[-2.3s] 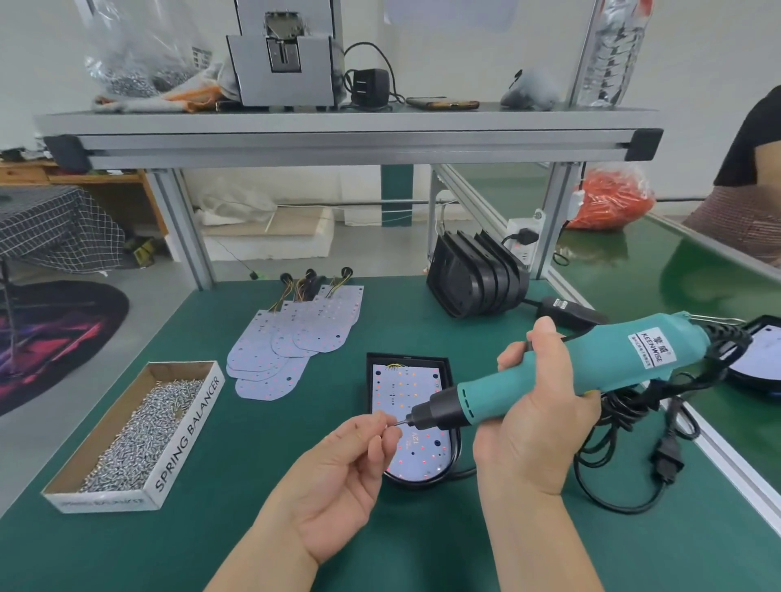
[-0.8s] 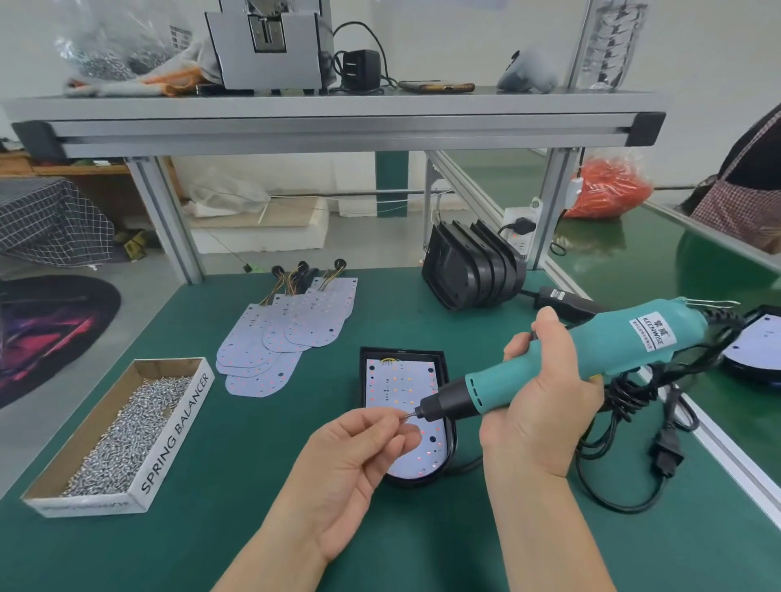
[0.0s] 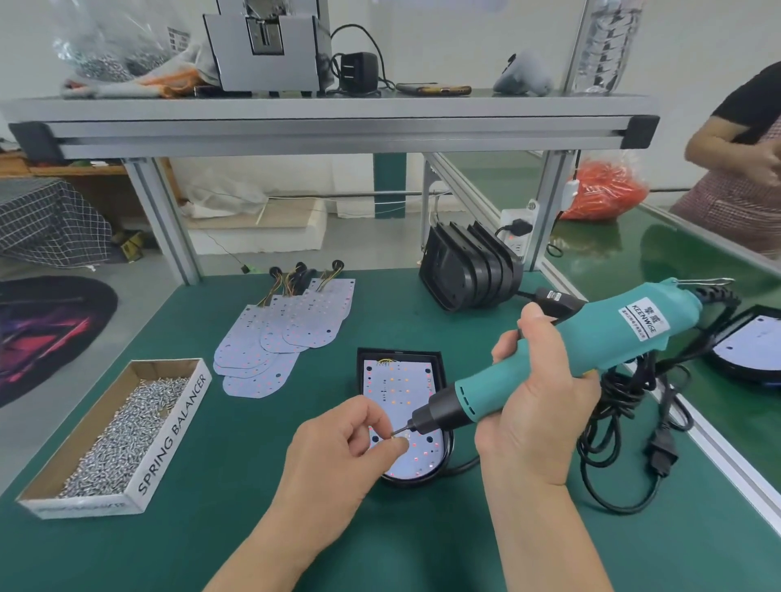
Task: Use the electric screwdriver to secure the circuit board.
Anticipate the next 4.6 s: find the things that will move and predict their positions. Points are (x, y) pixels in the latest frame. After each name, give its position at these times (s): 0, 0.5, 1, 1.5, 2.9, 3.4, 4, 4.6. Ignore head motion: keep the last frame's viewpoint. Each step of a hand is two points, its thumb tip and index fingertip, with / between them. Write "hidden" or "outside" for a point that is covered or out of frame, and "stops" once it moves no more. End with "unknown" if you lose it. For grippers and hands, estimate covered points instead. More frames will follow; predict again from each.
teal electric screwdriver: (558, 353) (558, 358) (562, 352) (496, 346) (440, 334) (459, 344) (525, 327) (551, 342)
left hand: (401, 437)/(384, 437) (401, 439)/(385, 443) (418, 454)/(400, 433) (396, 417)/(381, 427) (393, 415)/(370, 427) (396, 414)/(376, 426) (340, 380)/(333, 401) (344, 391)/(346, 394)
right hand: (523, 305)/(535, 331) (524, 314)/(540, 344) (530, 315)/(522, 337) (460, 319)/(467, 346) (397, 327)/(420, 354) (420, 330)/(439, 361) (488, 292)/(489, 315) (530, 299)/(544, 319)

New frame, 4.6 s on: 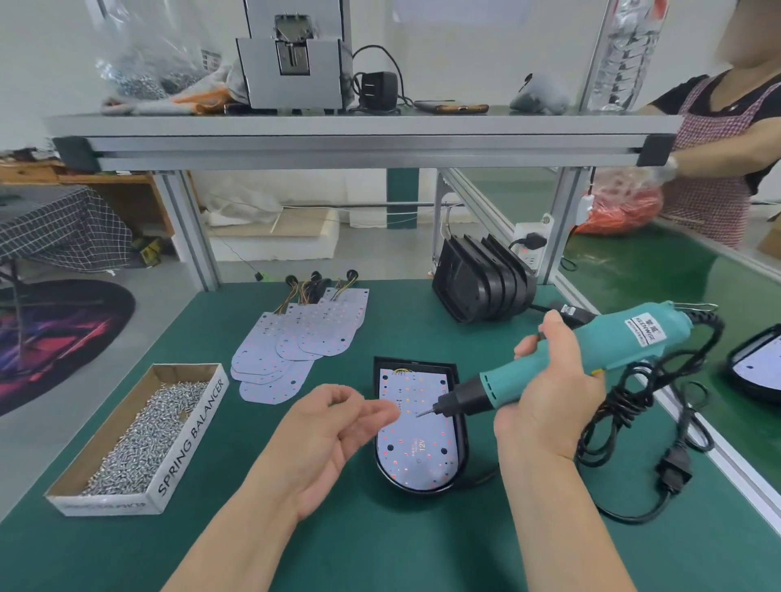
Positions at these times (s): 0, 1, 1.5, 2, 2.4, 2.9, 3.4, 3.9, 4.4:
teal electric screwdriver: (567, 356) (567, 342) (565, 343) (548, 334) (526, 310) (443, 289) (429, 289) (417, 295) (480, 275)
left hand: (360, 399)/(361, 402) (411, 418)/(416, 365) (411, 418)/(423, 356) (409, 417)/(420, 345) (392, 405)/(364, 381) (404, 403)/(402, 406) stops
right hand: (546, 314)/(560, 334) (535, 298)/(547, 317) (533, 300)/(544, 315) (517, 298)/(513, 328) (498, 276)/(497, 292) (416, 268)/(421, 291) (402, 273)/(415, 300) (387, 282)/(411, 305) (451, 247)/(460, 278)

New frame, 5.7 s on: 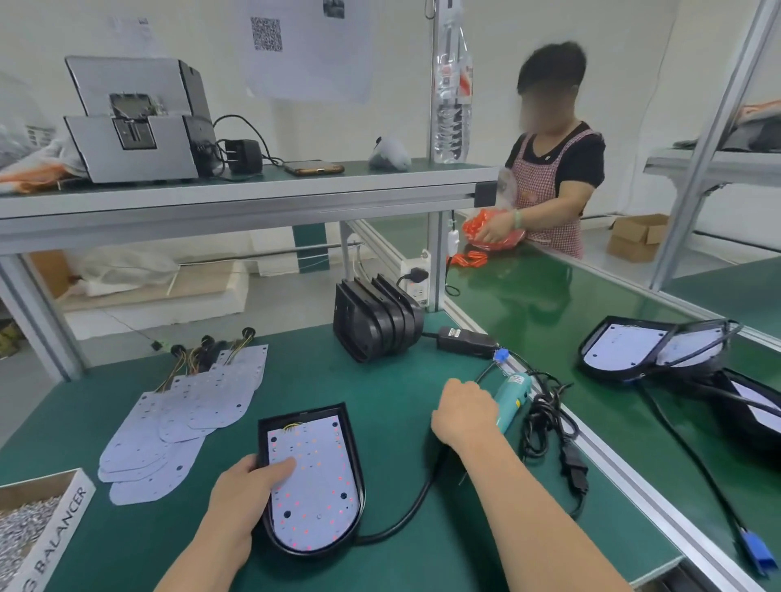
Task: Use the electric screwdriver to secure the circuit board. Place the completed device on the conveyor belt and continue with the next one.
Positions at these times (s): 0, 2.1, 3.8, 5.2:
black housing with fitted circuit board: (310, 480) hidden outside hidden

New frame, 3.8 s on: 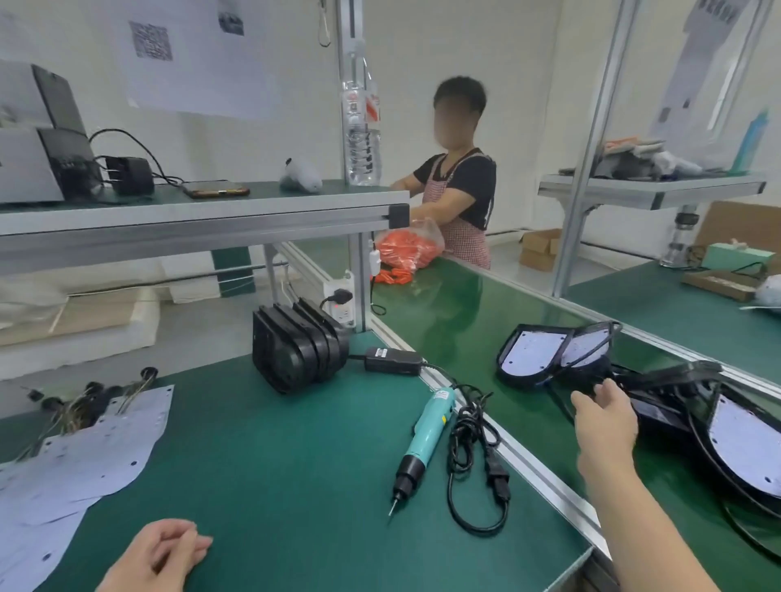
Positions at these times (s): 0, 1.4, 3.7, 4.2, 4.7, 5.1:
black plastic housing: hidden (263, 350) hidden hidden (195, 458) (198, 502)
white LED circuit board with cable: (104, 446) (104, 446) (104, 446) (104, 446) (97, 446) (81, 459)
left hand: (197, 547)/(199, 541) (265, 366)/(267, 382) unknown
right hand: (576, 394)/(605, 380) (276, 461)/(274, 431) unknown

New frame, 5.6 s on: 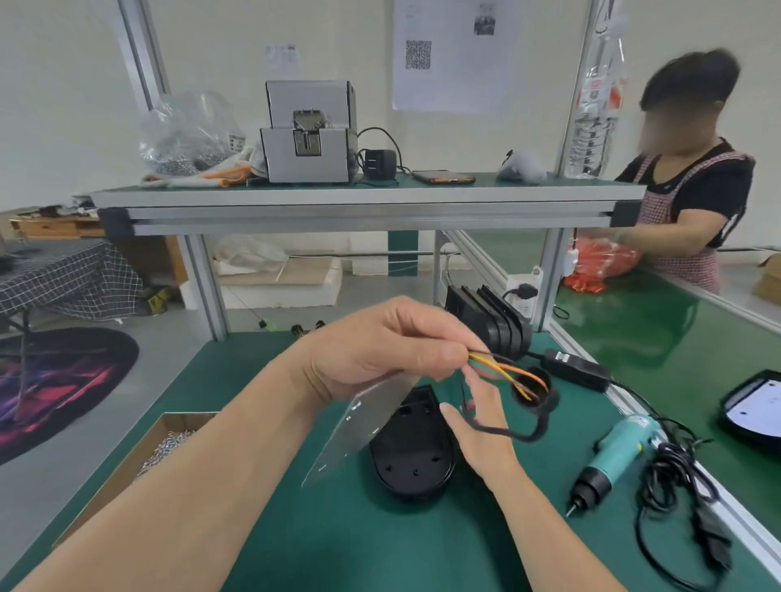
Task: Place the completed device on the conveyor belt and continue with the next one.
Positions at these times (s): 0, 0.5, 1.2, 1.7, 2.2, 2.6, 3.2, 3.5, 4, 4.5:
black plastic housing: (412, 444) (412, 444) (412, 444) (429, 420) (401, 407) (360, 375) (385, 397) (371, 357) (385, 335) (392, 349)
white LED circuit board with cable: (360, 427) (325, 443) (373, 503) (356, 476) (327, 467) (303, 447) (339, 448) (326, 438) (369, 432) (408, 436)
left hand: (472, 354)/(494, 360) (342, 371)/(342, 373) (400, 400)/(403, 422) (403, 367)/(407, 389) (383, 345)/(394, 357) (348, 328)/(355, 331) (347, 336)/(347, 350) (356, 310)/(357, 332) (401, 312)/(393, 295) (373, 342)/(382, 290)
right hand: (446, 412)/(458, 381) (520, 331)/(507, 332) (498, 325)/(487, 327) (465, 324)/(451, 325) (423, 381)/(412, 355) (494, 414)/(480, 416) (329, 295)/(293, 264) (392, 292)/(378, 278) (413, 306)/(404, 288) (432, 308)/(420, 294)

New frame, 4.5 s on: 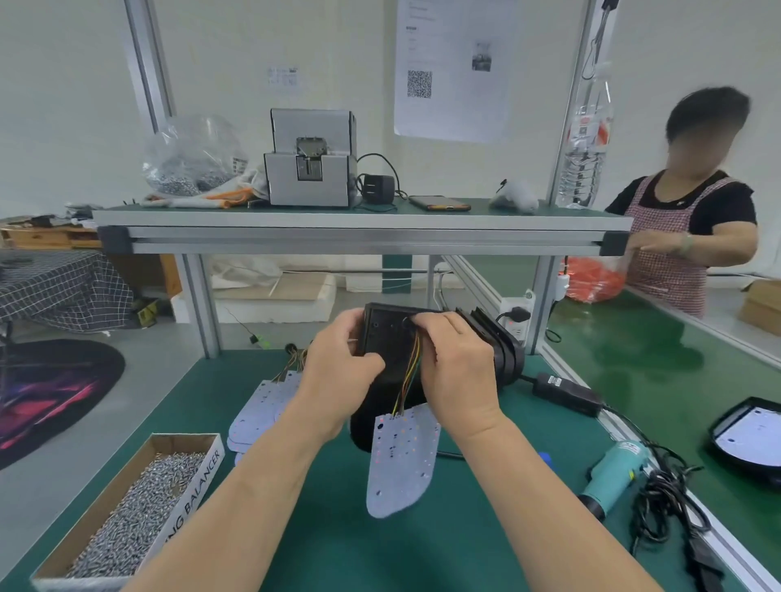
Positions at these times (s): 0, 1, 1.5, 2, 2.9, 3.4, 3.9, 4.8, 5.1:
black plastic housing: (390, 376) (390, 391) (384, 396) (379, 392) (385, 430) (387, 445) (393, 460) (394, 431) (357, 485)
white LED circuit board with cable: (402, 460) (382, 472) (378, 466) (377, 468) (383, 432) (386, 448) (391, 463) (397, 442) hidden
left hand: (369, 366)/(379, 314) (361, 389)/(387, 355) (360, 375)/(367, 357) (356, 378)/(358, 357) (379, 362)/(379, 361) (370, 344)/(354, 361) (393, 397)/(385, 378) (379, 415)/(377, 394) (330, 434)/(336, 423)
right hand: (429, 333)/(417, 319) (407, 350)/(420, 350) (412, 373)/(411, 353) (384, 434)/(385, 404) (402, 386)/(423, 355) (403, 413)/(388, 392) (406, 430)/(401, 426) (437, 442)/(409, 383) (404, 448)/(402, 434)

